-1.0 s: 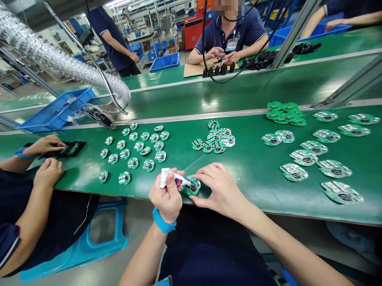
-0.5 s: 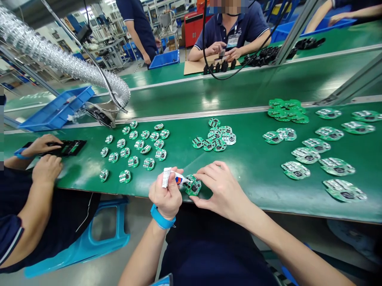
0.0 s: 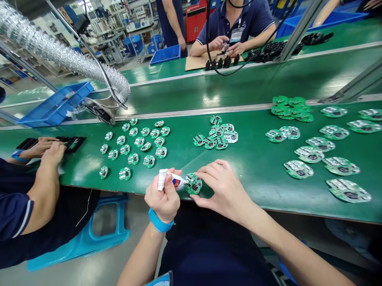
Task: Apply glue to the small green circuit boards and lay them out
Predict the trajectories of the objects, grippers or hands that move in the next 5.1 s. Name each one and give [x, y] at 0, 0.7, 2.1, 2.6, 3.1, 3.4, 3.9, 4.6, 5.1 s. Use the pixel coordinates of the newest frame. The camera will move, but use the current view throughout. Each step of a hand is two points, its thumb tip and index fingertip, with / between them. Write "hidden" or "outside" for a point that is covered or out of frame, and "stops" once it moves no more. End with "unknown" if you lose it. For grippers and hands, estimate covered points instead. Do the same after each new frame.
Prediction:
white glue tube: [172, 180] [172, 181] [183, 186] [174, 181] [167, 177] [165, 181] [164, 186] [182, 168] [189, 166]
small green circuit board: [193, 184] [192, 181] [194, 185] [376, 150] outside outside stops
small green circuit board: [231, 137] [231, 137] [231, 137] [231, 137] [231, 137] [231, 137] [231, 135] [217, 163] [207, 170]
left hand: [169, 175]/[170, 171] [169, 175]/[169, 171] [181, 184]/[177, 178] unknown
right hand: [194, 190]/[194, 179] [192, 189]/[193, 177] [193, 190]/[195, 180] [326, 152]/[345, 144] outside outside [238, 133]/[235, 127] [223, 162]/[224, 163] [211, 170]/[212, 172]

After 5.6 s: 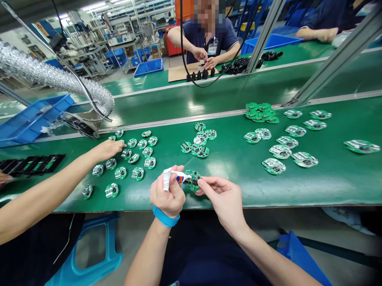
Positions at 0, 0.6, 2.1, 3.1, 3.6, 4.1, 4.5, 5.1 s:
white glue tube: [175, 176] [171, 181] [183, 183] [151, 201] [150, 198] [150, 196] [149, 195] [174, 183]
small green circuit board: [192, 180] [192, 178] [198, 183] [205, 171] [373, 127] [377, 130] outside outside
small green circuit board: [203, 152] [203, 152] [203, 152] [203, 152] [203, 152] [203, 152] [203, 152] [206, 172]
left hand: [174, 175]/[171, 170] [171, 179]/[166, 174] [182, 180]/[178, 174] [171, 186]/[164, 176] unknown
right hand: [197, 180]/[199, 181] [198, 178]/[200, 179] [196, 183]/[197, 185] [203, 177]/[201, 176] [366, 122]/[367, 126] [322, 133]/[330, 125] [202, 151]/[204, 151] [210, 169]/[209, 172]

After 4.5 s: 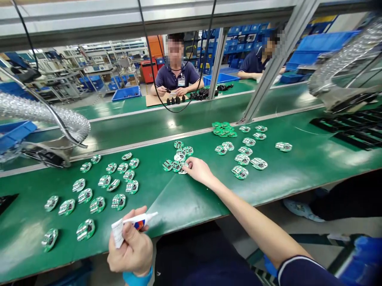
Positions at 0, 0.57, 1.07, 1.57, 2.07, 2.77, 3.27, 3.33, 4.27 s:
white glue tube: [134, 223] [158, 205] [153, 208] [153, 207] [153, 202] [161, 202] stops
small green circuit board: [184, 168] [187, 188] [194, 181] [191, 178] [179, 190] [179, 192] [181, 194] [181, 194] [180, 197]
left hand: [125, 218]/[131, 212] [153, 201]/[157, 196] [147, 203]/[151, 198] [146, 202]/[151, 198] [148, 197]/[151, 193] [160, 198]/[158, 195] [159, 198]/[155, 195] [158, 198]/[154, 196] [161, 197]/[157, 194]
right hand: [184, 168]/[185, 168] [191, 184]/[191, 187] [188, 191]/[198, 179] [192, 182]/[191, 178] [178, 194]/[182, 201] [178, 195]/[183, 206] [179, 195]/[185, 207] [179, 196]/[184, 207] [177, 200]/[182, 210]

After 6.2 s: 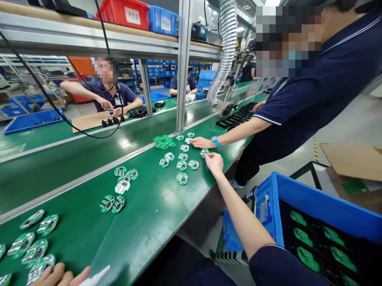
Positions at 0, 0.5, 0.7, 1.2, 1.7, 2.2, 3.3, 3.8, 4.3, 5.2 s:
white glue tube: hidden outside outside outside [74, 277] [96, 272] [100, 274] [88, 273] [85, 272] [99, 258]
small green circuit board: [118, 204] [118, 204] [118, 204] [118, 208] [119, 229] [119, 246] [119, 252] [118, 254] [123, 248] [123, 250]
right hand: [205, 154]/[205, 159] [206, 152]/[209, 157] [206, 146]/[209, 151] [120, 206]/[127, 208] [118, 230]/[130, 226] [117, 237]/[124, 237] [115, 245]/[121, 245] [114, 245]/[122, 245] [117, 240]/[125, 239] [119, 253]/[117, 243]

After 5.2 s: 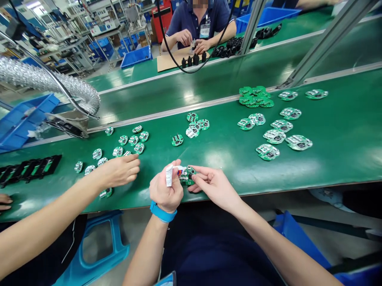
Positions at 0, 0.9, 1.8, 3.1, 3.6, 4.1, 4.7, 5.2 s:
white glue tube: [176, 171] hidden hidden [170, 174] [173, 175] [168, 175] [171, 180] [164, 178]
small green circuit board: [187, 176] [222, 144] [352, 120] [352, 120] [352, 120] hidden hidden hidden
small green circuit board: [193, 131] [193, 131] [193, 131] [184, 173] stops
right hand: [187, 176]/[183, 168] [228, 142]/[224, 141] [307, 109]/[310, 101] [186, 170]/[187, 168] [187, 171]/[189, 169] stops

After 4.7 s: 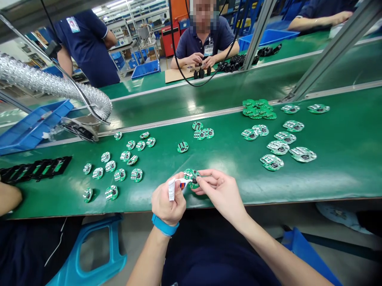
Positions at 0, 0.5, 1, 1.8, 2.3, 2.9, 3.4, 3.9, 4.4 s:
white glue tube: [178, 184] [171, 182] [180, 177] [181, 181] [166, 181] [150, 181] [151, 184] [152, 184] [156, 182]
small green circuit board: [192, 178] [192, 177] [190, 181] [189, 182] [277, 126] [340, 133] [340, 133] [340, 133] hidden
small green circuit board: [183, 147] [183, 147] [183, 147] [183, 147] [183, 147] [183, 147] [181, 147] [187, 151] [193, 169]
left hand: [177, 182]/[175, 178] [171, 178]/[169, 175] [179, 174]/[176, 169] [184, 180]/[179, 174] unknown
right hand: [194, 176]/[195, 175] [194, 175]/[196, 175] [189, 179]/[190, 176] [189, 186]/[188, 176] [280, 129]/[285, 124] [355, 130]/[372, 129] [182, 144]/[188, 143] [184, 151]/[190, 149] [193, 173]/[192, 161]

